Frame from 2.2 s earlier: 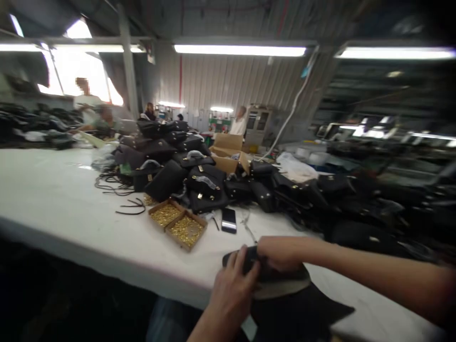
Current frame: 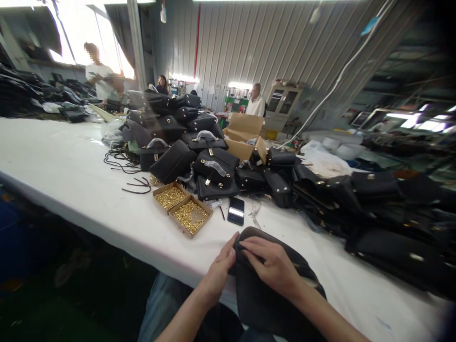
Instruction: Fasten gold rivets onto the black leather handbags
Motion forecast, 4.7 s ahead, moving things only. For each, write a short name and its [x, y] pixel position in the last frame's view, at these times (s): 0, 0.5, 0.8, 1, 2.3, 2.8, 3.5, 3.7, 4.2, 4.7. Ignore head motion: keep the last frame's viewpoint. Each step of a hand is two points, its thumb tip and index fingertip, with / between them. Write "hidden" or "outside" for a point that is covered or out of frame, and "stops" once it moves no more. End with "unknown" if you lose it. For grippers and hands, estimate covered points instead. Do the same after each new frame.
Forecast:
black leather handbag: [276, 285] [270, 285] [273, 285] [271, 287] [284, 301] [286, 302] [276, 289] [274, 290] [276, 276] [280, 287]
left hand: [235, 249]/[238, 234] [235, 256]/[238, 235] [232, 254]/[238, 239] [232, 251]/[236, 239] [249, 268]/[238, 241] [250, 262]/[249, 262] unknown
right hand: [246, 251]/[238, 249] [242, 249]/[235, 246] [242, 252]/[238, 248] [244, 250]/[239, 247] [250, 260]/[245, 258] [252, 260]/[253, 264] [258, 262]/[249, 259] [257, 265]/[244, 258] [235, 208]/[233, 206] [196, 218]/[194, 215]

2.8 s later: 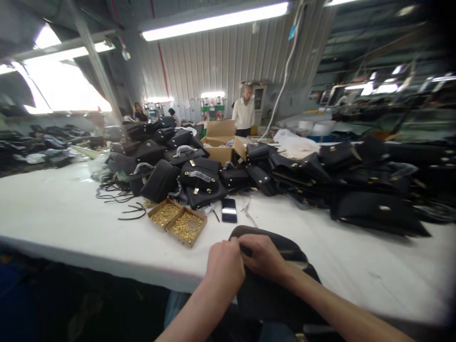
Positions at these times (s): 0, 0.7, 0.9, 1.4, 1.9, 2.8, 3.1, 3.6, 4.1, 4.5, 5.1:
black leather handbag: [272, 277] [267, 270] [263, 271] [263, 258] [267, 266] [276, 283] [283, 297] [282, 295] [281, 292] [280, 294] [278, 292]
small gold rivet: hidden hidden hidden hidden hidden [262, 249] [257, 251] [250, 255] [243, 258] [240, 259] hidden
right hand: [241, 250]/[242, 254] [248, 251]/[241, 250] [247, 254]/[237, 251] [218, 208]/[217, 208] [192, 227]/[190, 226] [256, 238]/[255, 243] [251, 249]/[254, 255] [252, 258]/[247, 262] [248, 255]/[247, 260] [246, 260]/[247, 263] [246, 262]/[241, 261]

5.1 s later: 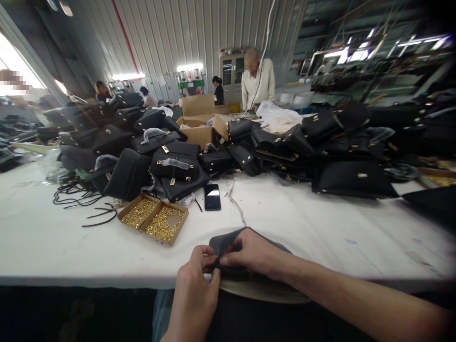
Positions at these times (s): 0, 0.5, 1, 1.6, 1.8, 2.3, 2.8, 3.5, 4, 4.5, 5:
black leather handbag: [260, 294] [258, 296] [251, 296] [238, 289] [237, 288] [230, 294] [227, 301] [226, 306] [229, 306] [228, 303] [224, 296]
left hand: [218, 268]/[213, 254] [215, 269]/[213, 256] [212, 277]/[209, 263] [207, 289]/[216, 283] [206, 287]/[215, 289] [202, 298]/[212, 289] [203, 310]/[210, 312] [208, 312]/[206, 325] [208, 316]/[205, 330] [207, 318]/[201, 334] [203, 314]/[202, 317]
right hand: [224, 264]/[219, 262] [222, 269]/[215, 257] [216, 271]/[217, 267] [218, 287]/[221, 285] [217, 280]/[220, 282] [221, 291]/[228, 292] [221, 294]/[230, 289] [219, 289]/[229, 288] [217, 293]/[226, 293] [217, 301]/[229, 299] [219, 290]/[225, 286]

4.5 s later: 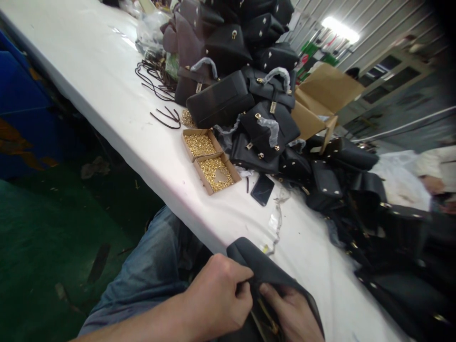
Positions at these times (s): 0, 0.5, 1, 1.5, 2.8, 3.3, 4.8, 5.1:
black leather handbag: [271, 297] [268, 288] [269, 285] [284, 297] [295, 307] [294, 302] [321, 331] [337, 334]
left hand: [244, 287]/[238, 296] [245, 283]/[246, 286] [265, 283]/[268, 275] [269, 278]/[277, 284] [275, 288]/[280, 280] [273, 292]/[283, 284] [291, 265]/[285, 270] [296, 253]/[288, 257]
right hand: [255, 282]/[252, 283] [256, 275]/[253, 272] unknown

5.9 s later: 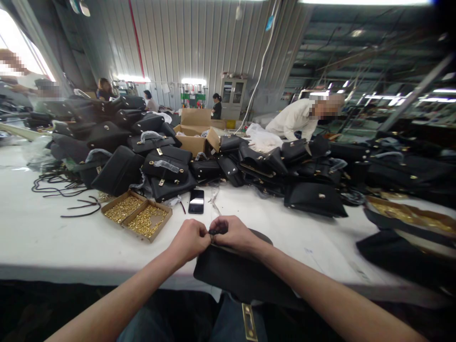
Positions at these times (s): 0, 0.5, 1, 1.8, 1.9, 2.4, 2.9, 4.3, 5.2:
black leather handbag: [244, 270] [242, 271] [243, 271] [240, 279] [240, 278] [238, 277] [236, 277] [232, 278] [235, 281]
left hand: [207, 237]/[206, 243] [206, 240]/[202, 246] [207, 242]/[203, 246] [208, 243]/[207, 247] [208, 242]/[207, 246] [208, 242]/[208, 246] [207, 245]/[208, 249] [203, 249]/[197, 255] [206, 249]/[207, 250]
right hand: [214, 239]/[211, 232] [213, 240]/[210, 232] [214, 241]/[209, 228] [217, 241]/[210, 228] [216, 240]/[210, 228] [217, 243]/[210, 231] [218, 236]/[215, 231] [210, 243]/[209, 247] [216, 250]/[211, 250]

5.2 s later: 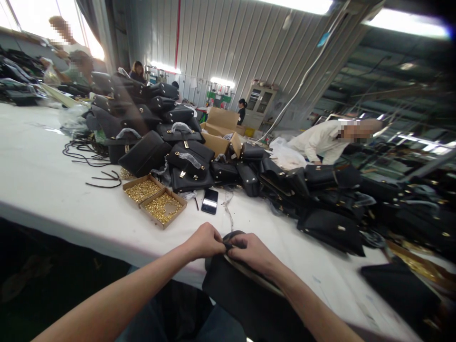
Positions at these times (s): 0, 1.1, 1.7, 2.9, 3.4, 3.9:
small gold rivet: hidden hidden hidden hidden [138, 188] [155, 170]
right hand: [233, 254]/[227, 253] [234, 252]/[228, 253] [252, 262]/[245, 258] [139, 199]/[145, 193] [138, 188]/[140, 190] [156, 170]/[159, 180]

